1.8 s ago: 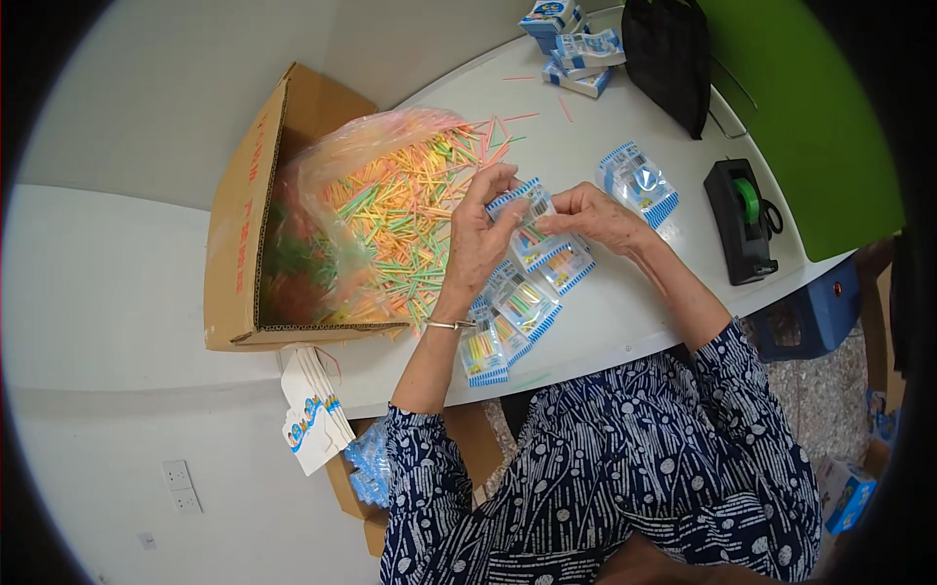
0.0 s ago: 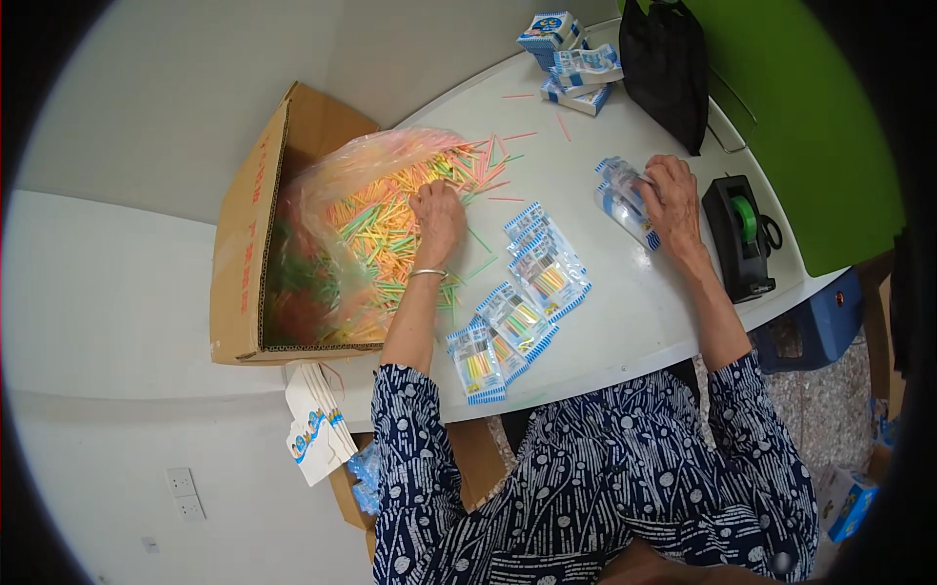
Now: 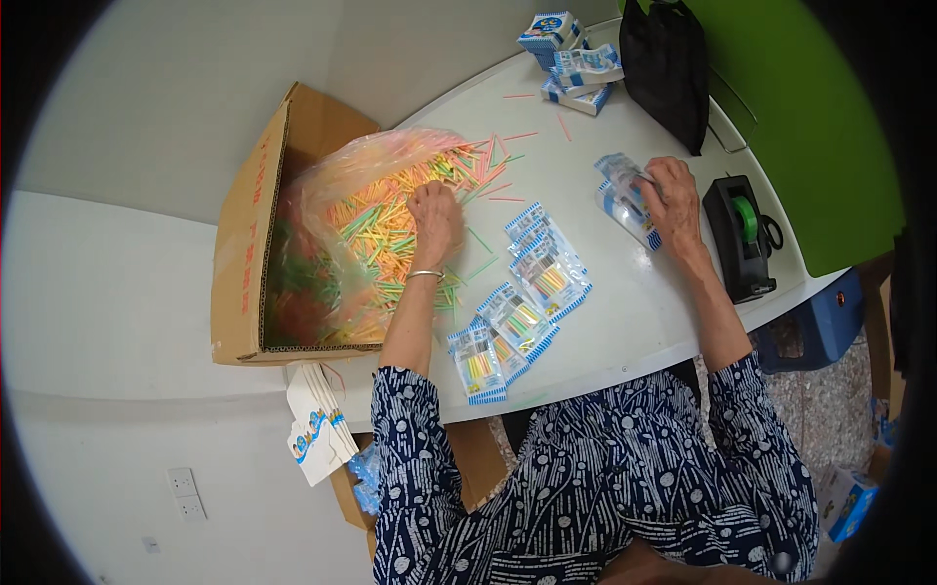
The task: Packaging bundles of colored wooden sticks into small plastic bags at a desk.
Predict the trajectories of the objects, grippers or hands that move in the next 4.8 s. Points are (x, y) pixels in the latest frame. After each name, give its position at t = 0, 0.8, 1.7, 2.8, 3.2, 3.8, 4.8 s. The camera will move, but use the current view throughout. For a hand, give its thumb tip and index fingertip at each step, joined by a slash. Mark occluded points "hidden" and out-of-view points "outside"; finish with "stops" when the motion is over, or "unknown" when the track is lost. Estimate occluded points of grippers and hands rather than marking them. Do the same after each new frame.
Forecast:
small blue-striped plastic bag: (627, 197) (612, 191) (608, 194) (482, 197) (457, 192) (446, 199) (504, 246)
bundle of colored sticks: hidden hidden (433, 172) (432, 191) (429, 203) (414, 217) (464, 210)
left hand: (452, 204)/(451, 196) (491, 184)/(480, 168) (458, 183)/(449, 179) (451, 195)/(453, 196) (447, 194)/(439, 200) (400, 197)/(413, 194) (463, 204)/(490, 196)
right hand: (643, 185)/(649, 178) (621, 190)/(631, 206) (618, 192)/(634, 207) (495, 186)/(481, 185) (471, 182)/(463, 181) (466, 186)/(462, 186) (517, 233)/(516, 245)

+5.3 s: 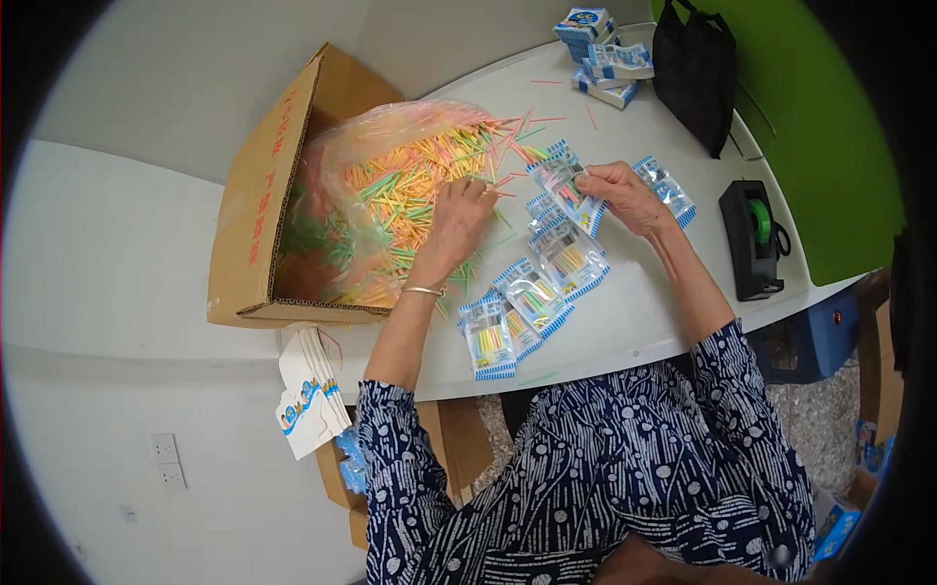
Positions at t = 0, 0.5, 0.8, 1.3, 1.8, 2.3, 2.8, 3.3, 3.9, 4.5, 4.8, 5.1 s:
small blue-striped plastic bag: (565, 187) (571, 192) (561, 201) (556, 210) (567, 193) (559, 203) (564, 205) (559, 208) (565, 229) (568, 256) stops
small blue-striped plastic bag: (663, 190) (663, 190) (663, 190) (663, 190) (663, 190) (663, 190) (663, 190) (663, 190) (663, 190) (650, 196) (651, 194) (602, 198)
bundle of colored sticks: (549, 171) (562, 187) (559, 202) (554, 219) (567, 202) (559, 214) (563, 215) (560, 218) (567, 235) (566, 262) stops
few yellow sticks: hidden (471, 178) (451, 144) (526, 174) hidden hidden hidden hidden hidden hidden hidden hidden
single green stick: (505, 241) (505, 241) (505, 241) (508, 218) (510, 187) (513, 148) (545, 178) hidden hidden hidden hidden hidden
left hand: (489, 204)/(493, 190) (483, 203)/(483, 198) (463, 152)/(463, 152) (524, 172)/(520, 149) (508, 241)/(513, 225) (495, 143)/(491, 127) (540, 178)/(535, 155) (552, 200)/(537, 169) (562, 208)/(559, 188) (564, 235)/(550, 206) (579, 230)/(568, 204) (583, 199)/(572, 183)
right hand: (578, 184)/(570, 196) (580, 190)/(570, 202) (570, 195)/(563, 210) (562, 208)/(549, 215) (577, 190)/(564, 195) (569, 200)/(554, 205) (570, 201)/(553, 205) (564, 216)/(552, 218) (561, 235)/(565, 239) (654, 190)/(671, 183) (661, 185)/(667, 178) (617, 197)/(616, 179)

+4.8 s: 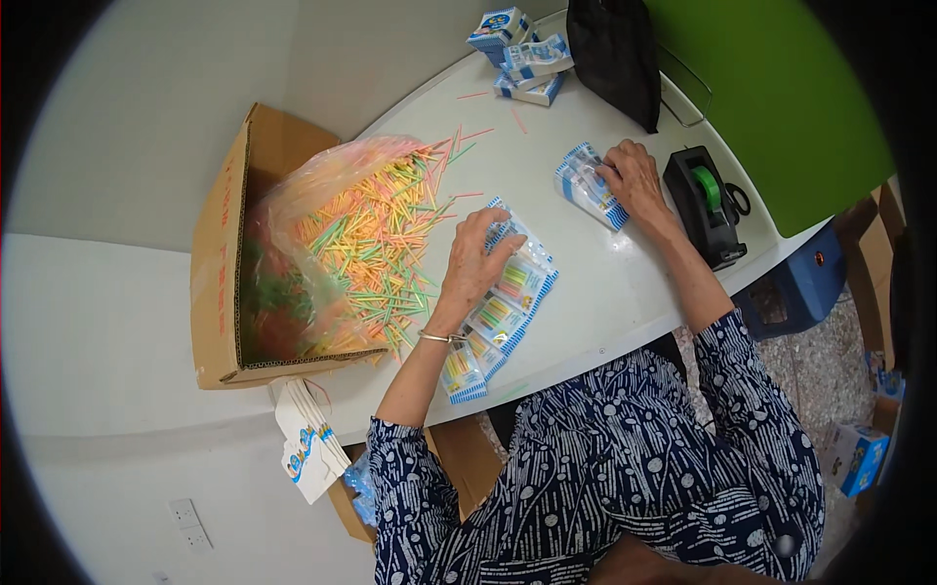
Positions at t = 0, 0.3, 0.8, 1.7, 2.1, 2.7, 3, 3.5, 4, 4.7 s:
small blue-striped plastic bag: (591, 186) (532, 207) (512, 247) (512, 216) (514, 218) (508, 220) (515, 199) (426, 196) (417, 203) (415, 196)
bundle of colored sticks: hidden hidden hidden hidden hidden hidden (384, 221) (413, 223) (399, 230) (390, 235)
left hand: (520, 242)/(505, 218) (516, 211)/(505, 196) (489, 232)/(490, 226) (427, 263)/(415, 226) (426, 311)/(414, 252) (415, 256)/(415, 243) (393, 223)/(388, 219) (394, 212)/(397, 208) (414, 210)/(411, 209) (385, 218)/(389, 215)
right hand: (601, 174)/(606, 165) (550, 201)/(545, 183) (511, 229)/(520, 237) (520, 202)/(531, 216) (519, 204)/(530, 220) (517, 206)/(533, 222) (520, 187)/(530, 206) (435, 192)/(427, 197) (424, 195)/(420, 199) (424, 181)/(421, 182)

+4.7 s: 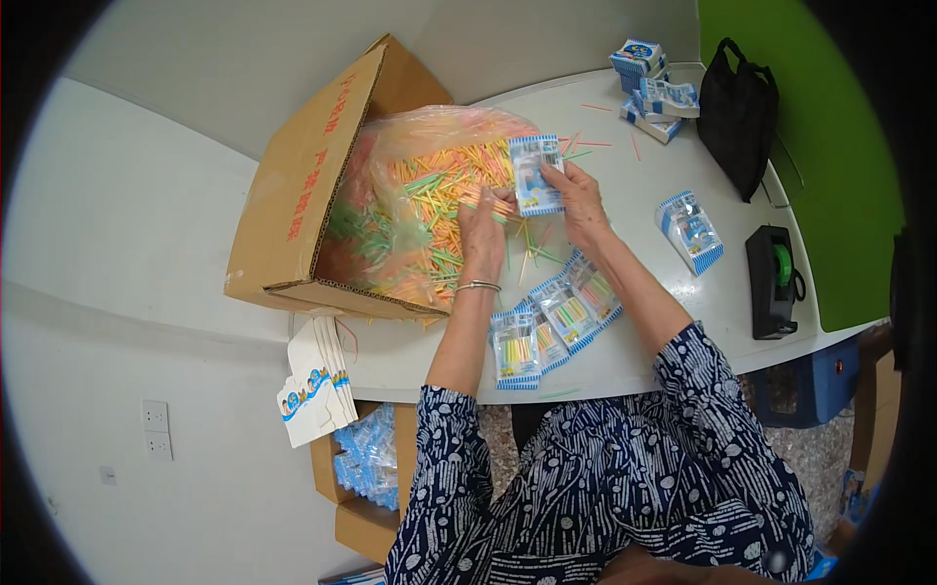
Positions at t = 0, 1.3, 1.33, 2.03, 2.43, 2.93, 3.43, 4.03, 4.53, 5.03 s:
small blue-striped plastic bag: (537, 175) (554, 234) (555, 234) (558, 227) (572, 234) (591, 249) (597, 248) (594, 263) stops
bundle of colored sticks: (488, 205) (527, 202) (528, 202) (560, 235) (573, 243) (593, 253) (599, 257) (597, 266) stops
left hand: (489, 187)/(494, 186) (513, 176)/(533, 178) (512, 174)/(532, 176) (546, 209)/(545, 184) (565, 217)/(562, 192) (590, 240)/(584, 203) (590, 236)/(583, 200) (585, 230)/(585, 225) (559, 203)/(555, 193) (580, 243)/(577, 233)
right hand: (544, 166)/(539, 166) (559, 226)/(554, 237) (559, 226)/(554, 237) (564, 215)/(553, 222) (574, 237)/(572, 241) (595, 263)/(591, 263) (598, 260)/(597, 265) (594, 270)/(598, 279) (594, 272)/(596, 279) (600, 264)/(595, 263)

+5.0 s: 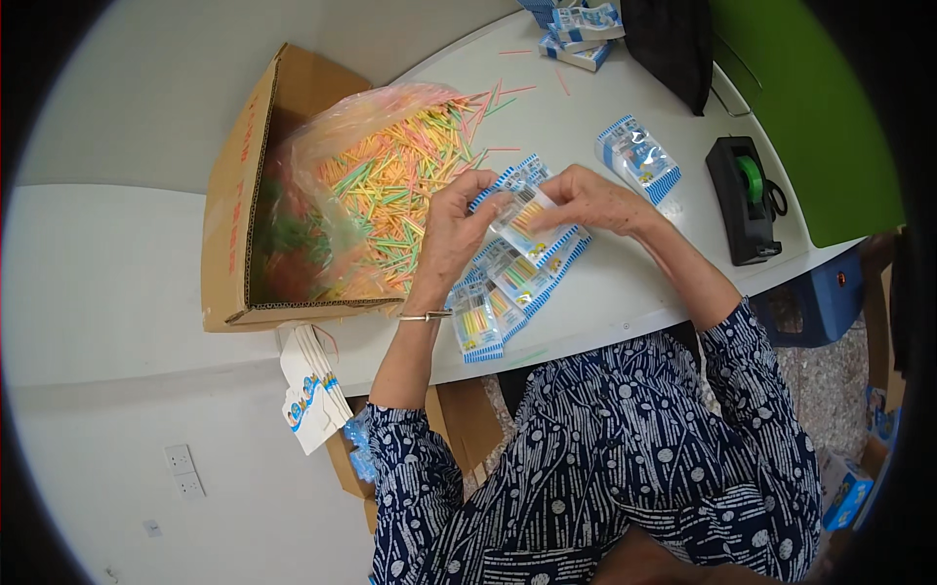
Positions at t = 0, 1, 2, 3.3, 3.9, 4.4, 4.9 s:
small blue-striped plastic bag: (523, 216) (533, 232) (564, 212) (544, 269) (548, 266) (579, 240) (580, 245)
bundle of colored sticks: (527, 218) (541, 241) hidden (551, 273) (555, 269) (583, 244) (584, 250)
stack of filled blue-striped bags: (550, 241) (536, 226) (561, 200) (540, 259) (546, 256) (577, 229) (577, 235)
stack of filled blue-striped bags: (496, 303) (496, 303) (496, 303) (486, 302) (497, 295) (511, 284) (524, 281)
left hand: (507, 200)/(504, 190) (550, 254)/(500, 195) (572, 245)/(533, 193) (486, 313)/(465, 303) (506, 299)/(479, 283) (522, 292)/(469, 268) (535, 293)/(476, 263)
right hand: (533, 218)/(532, 217) (536, 225)/(554, 204) (568, 239)/(551, 191) (554, 283)/(551, 267) (554, 286)/(560, 264) (583, 259)/(567, 241) (584, 262)/(570, 243)

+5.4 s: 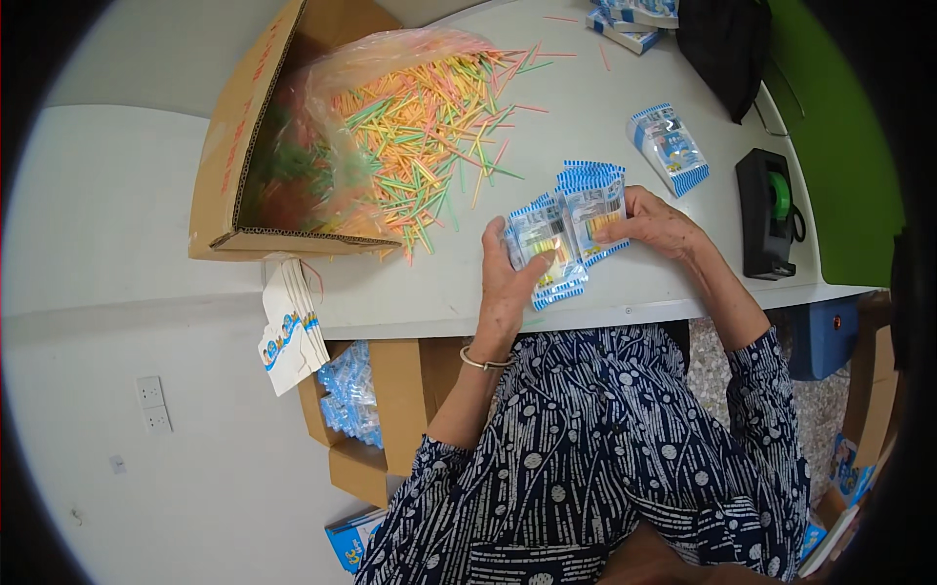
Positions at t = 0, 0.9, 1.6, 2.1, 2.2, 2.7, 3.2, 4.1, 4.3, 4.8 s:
small blue-striped plastic bag: (597, 221) (633, 207) (625, 223) (632, 212) (631, 209) (595, 221) hidden hidden hidden hidden
bundle of colored sticks: (600, 227) (635, 212) (627, 229) (639, 218) (639, 215) (595, 231) hidden hidden hidden hidden
stack of filled blue-striped bags: (594, 211) (629, 198) (622, 212) (632, 203) (632, 199) (591, 202) (570, 215) (569, 209) (567, 210) (560, 213)
stack of filled blue-striped bags: (545, 250) (502, 227) (583, 218) (583, 227) (583, 228) (551, 185) hidden hidden hidden hidden
small blue-striped plastic bag: hidden (580, 221) hidden hidden hidden hidden hidden hidden (597, 201) (627, 175)
left hand: (548, 255)/(509, 220) (506, 231)/(483, 191) (589, 228)/(563, 190) (588, 243)/(565, 197) (591, 246)/(566, 194) (566, 204)/(534, 161) (533, 210)/(543, 173) (595, 262)/(520, 169) (594, 253)/(525, 173) (586, 249)/(518, 176)
right hand: (599, 240)/(585, 219) (633, 225)/(614, 199) (623, 240)/(614, 210) (629, 227)/(615, 200) (631, 224)/(615, 195) (591, 242)/(580, 200) (580, 280)/(586, 167) (606, 232)/(597, 162) (606, 208)/(587, 184) (645, 169)/(627, 163)

